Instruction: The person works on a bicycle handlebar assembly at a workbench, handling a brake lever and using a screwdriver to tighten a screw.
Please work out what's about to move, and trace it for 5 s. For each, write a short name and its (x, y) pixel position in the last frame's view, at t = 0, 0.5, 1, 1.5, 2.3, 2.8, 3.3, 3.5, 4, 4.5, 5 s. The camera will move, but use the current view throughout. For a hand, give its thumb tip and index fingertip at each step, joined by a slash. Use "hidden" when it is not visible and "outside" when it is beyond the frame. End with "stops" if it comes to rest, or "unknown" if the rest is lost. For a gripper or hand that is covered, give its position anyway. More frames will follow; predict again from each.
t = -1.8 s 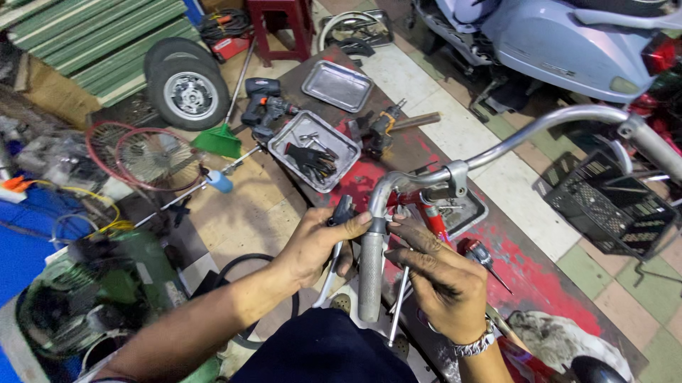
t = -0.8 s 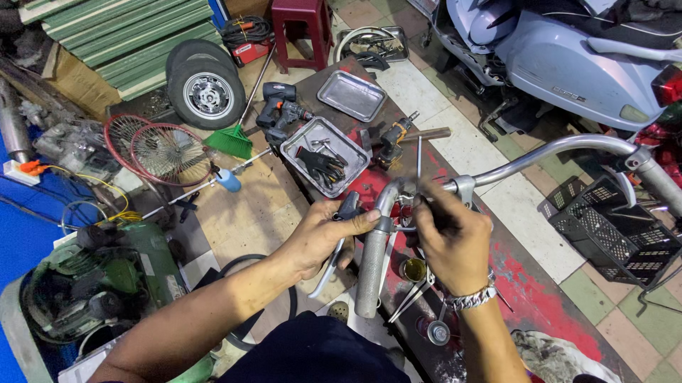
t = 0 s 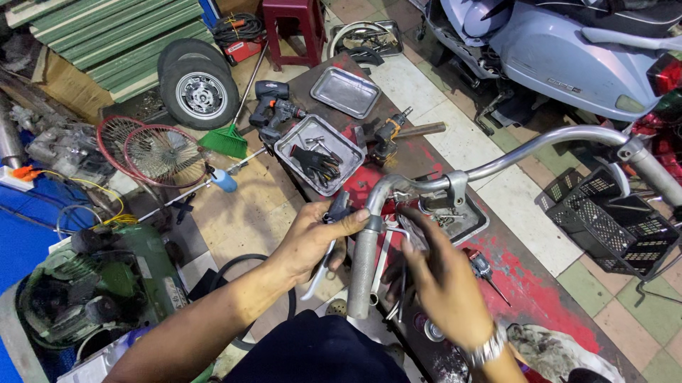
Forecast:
chrome handlebar with grey grips: (457, 181) (458, 183) (461, 180) (472, 177) (461, 183) (466, 174) (465, 165) (471, 166) (471, 179) (465, 184) (502, 184)
silver brake lever with black clamp: (338, 214) (338, 214) (341, 218) (344, 219) (340, 220) (332, 219) (334, 239) (330, 235) (308, 242) (306, 244) (347, 212)
silver L-shaped hex key: (384, 255) (383, 258) (394, 224) (418, 210) (399, 236) (394, 228) (402, 242) (504, 279) hidden hidden hidden
left hand: (364, 214)/(367, 226) (363, 215)/(367, 225) (369, 218)/(369, 227) (370, 222)/(372, 232) (367, 224)/(372, 230) (361, 219)/(355, 229) (362, 237)/(365, 245) (356, 233)/(363, 240) (323, 220)/(340, 218) (300, 230)/(338, 224) (380, 227)/(366, 209)
right hand: (409, 254)/(410, 224) (424, 299)/(402, 269) (394, 186)/(405, 195) (420, 167)/(421, 152) (407, 237)/(416, 245) (403, 224)/(402, 243) (428, 239)/(414, 250) (511, 277)/(496, 274) outside (538, 378)/(537, 380) (541, 364)/(541, 364)

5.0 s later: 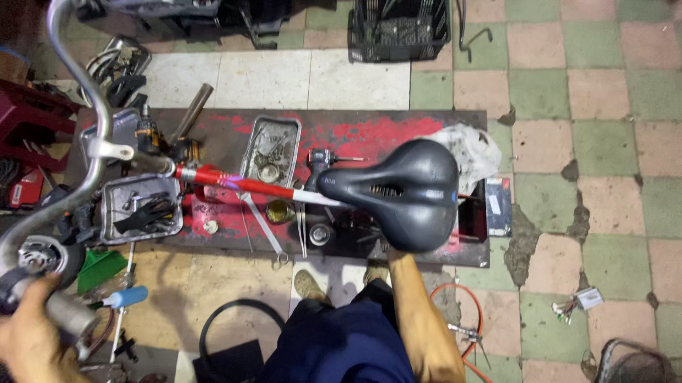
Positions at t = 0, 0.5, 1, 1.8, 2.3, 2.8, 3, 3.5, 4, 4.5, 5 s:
chrome handlebar with grey grips: (102, 149) (113, 154) (86, 167) (101, 163) (101, 163) (149, 158) (147, 155) (162, 163) (148, 167) (158, 169) (155, 167)
silver brake lever with black clamp: (9, 293) (18, 310) (48, 322) (98, 295) hidden hidden hidden hidden hidden hidden hidden
silver brake lever with black clamp: outside outside outside outside outside (49, 5) (49, 0) (83, 14) (70, 21) (89, 26) (89, 21)
long steel hex key: hidden hidden hidden (292, 191) (185, 0) outside outside outside (177, 80) (191, 74) (211, 87)
left hand: (53, 274)/(45, 268) (75, 286)/(35, 281) (10, 316)/(1, 299) (29, 204)/(33, 188) (124, 16)/(145, 20) (198, 1)/(217, 25) outside/(216, 25) (214, 8)/(229, 33) (202, 12)/(221, 30) (212, 15)/(228, 33) (210, 14)/(227, 33)
right hand: (389, 199)/(389, 199) (415, 196)/(416, 193) (423, 210)/(412, 212) (279, 180)/(285, 187) (187, 72)/(210, 79) (163, 19)/(176, 19) (163, 21)/(179, 22) (163, 19)/(180, 29) (166, 23)/(183, 46) (177, 23)/(196, 44) (179, 36)/(195, 40)

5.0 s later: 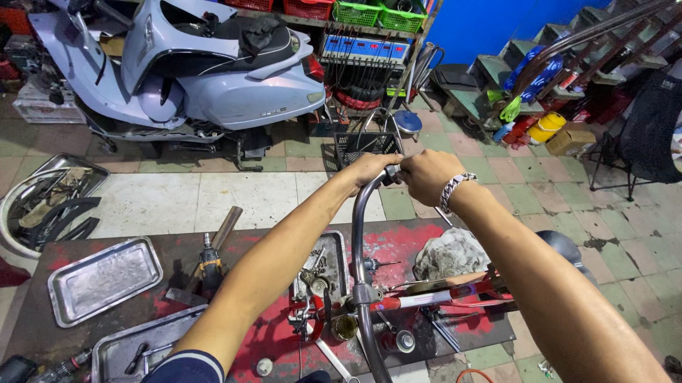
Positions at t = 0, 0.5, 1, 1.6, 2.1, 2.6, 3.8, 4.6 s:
chrome handlebar with grey grips: (362, 294) (360, 289) (364, 297) (364, 300) (365, 300) (364, 299) (365, 302) (370, 308)
silver brake lever with black clamp: (389, 173) (390, 173) (388, 174) (380, 177) (384, 177) (379, 180) (376, 177) (370, 170)
long steel hex key: (441, 216) (415, 159) (430, 161) (412, 169) (412, 128) (459, 143) (386, 196) (381, 192)
left hand: (400, 157)/(402, 170) (401, 157)/(403, 169) (400, 158)/(401, 170) (395, 159)/(396, 172) (392, 157)/(393, 173) (382, 156)/(383, 181) (378, 160)/(373, 183) (386, 170)/(375, 187)
right hand: (406, 177)/(411, 179) (406, 175)/(410, 179) (395, 171)/(406, 183) (392, 176)/(407, 177) (397, 174)/(390, 166) (415, 176)/(422, 164) (385, 175)/(378, 182) (384, 186)/(373, 182)

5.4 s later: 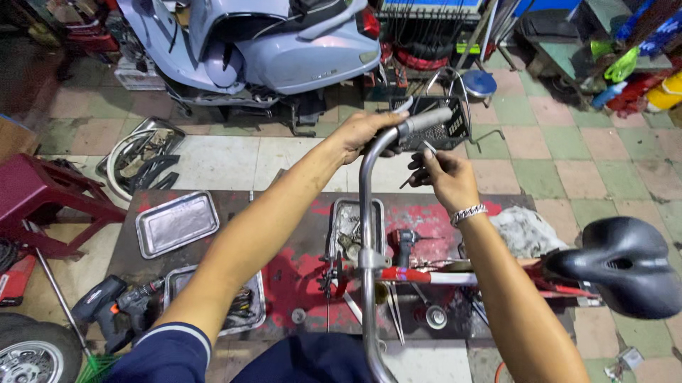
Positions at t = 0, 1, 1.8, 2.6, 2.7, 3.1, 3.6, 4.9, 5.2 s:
chrome handlebar with grey grips: (369, 259) (373, 244) (370, 249) (368, 255) (368, 253) (369, 256) (369, 254) (365, 260) (364, 260)
silver brake lever with black clamp: (396, 117) (397, 105) (406, 105) (408, 106) stops
long steel hex key: (420, 165) (422, 158) (414, 139) (414, 145) (417, 142) (464, 133) (420, 177) (463, 134) (468, 116)
left hand: (403, 115)/(403, 132) (389, 96)/(399, 116) (414, 105)/(392, 113) (413, 110)/(394, 119) (413, 109)/(394, 119) (412, 111)/(396, 121) stops
right hand: (426, 153)/(417, 159) (423, 152)/(417, 160) (419, 148)/(418, 143) (429, 146)/(420, 131) (427, 151)/(421, 137) (421, 149)/(426, 145) (420, 138)/(413, 151) (419, 156)/(419, 149) (422, 156)/(420, 150)

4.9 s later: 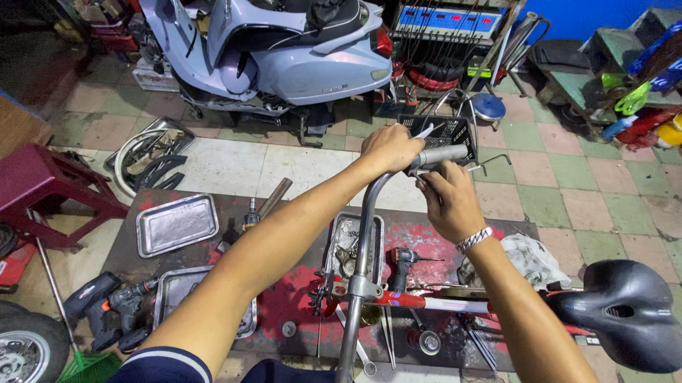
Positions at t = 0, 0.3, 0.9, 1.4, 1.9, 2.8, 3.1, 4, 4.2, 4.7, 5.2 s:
long steel hex key: (469, 169) (475, 152) (468, 162) (469, 167) (420, 182) (411, 186) (413, 188) (421, 188) (470, 188) (477, 173) (471, 172)
right hand: (422, 187)/(423, 180) (425, 188)/(423, 181) (424, 184)/(422, 178) (423, 186)/(425, 182) (424, 189)/(423, 188) (423, 180)/(408, 199) (425, 183)/(413, 204) (420, 196)/(426, 201) (420, 196)/(427, 196) (420, 192)/(427, 189) (419, 191)/(425, 188)

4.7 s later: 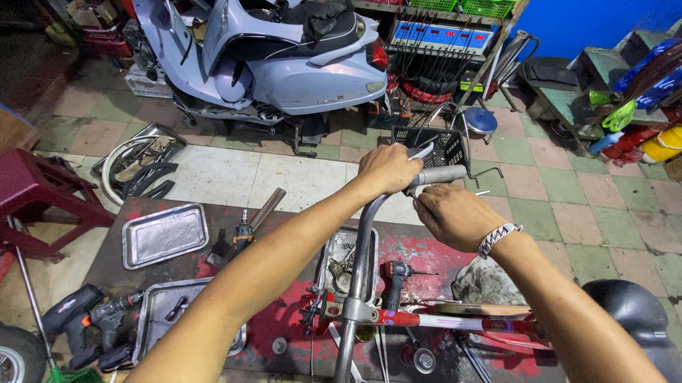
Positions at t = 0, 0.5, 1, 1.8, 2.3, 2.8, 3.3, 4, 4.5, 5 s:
silver brake lever with black clamp: (419, 152) (420, 153) (416, 154) (420, 156) (421, 154) (421, 155) (423, 153) (423, 155) (433, 156) hidden
long steel hex key: (477, 194) (471, 191) (416, 203) (417, 218) (472, 199) (479, 170) (475, 155) (419, 207) (454, 214) hidden
right hand: (420, 211)/(426, 208) (418, 210)/(425, 206) (417, 200)/(416, 214) (441, 200)/(425, 216) (418, 211)/(424, 212) (424, 208)/(423, 204) (427, 209)/(425, 200) (418, 199)/(416, 211) (462, 202)/(447, 222) (466, 341)/(456, 354)

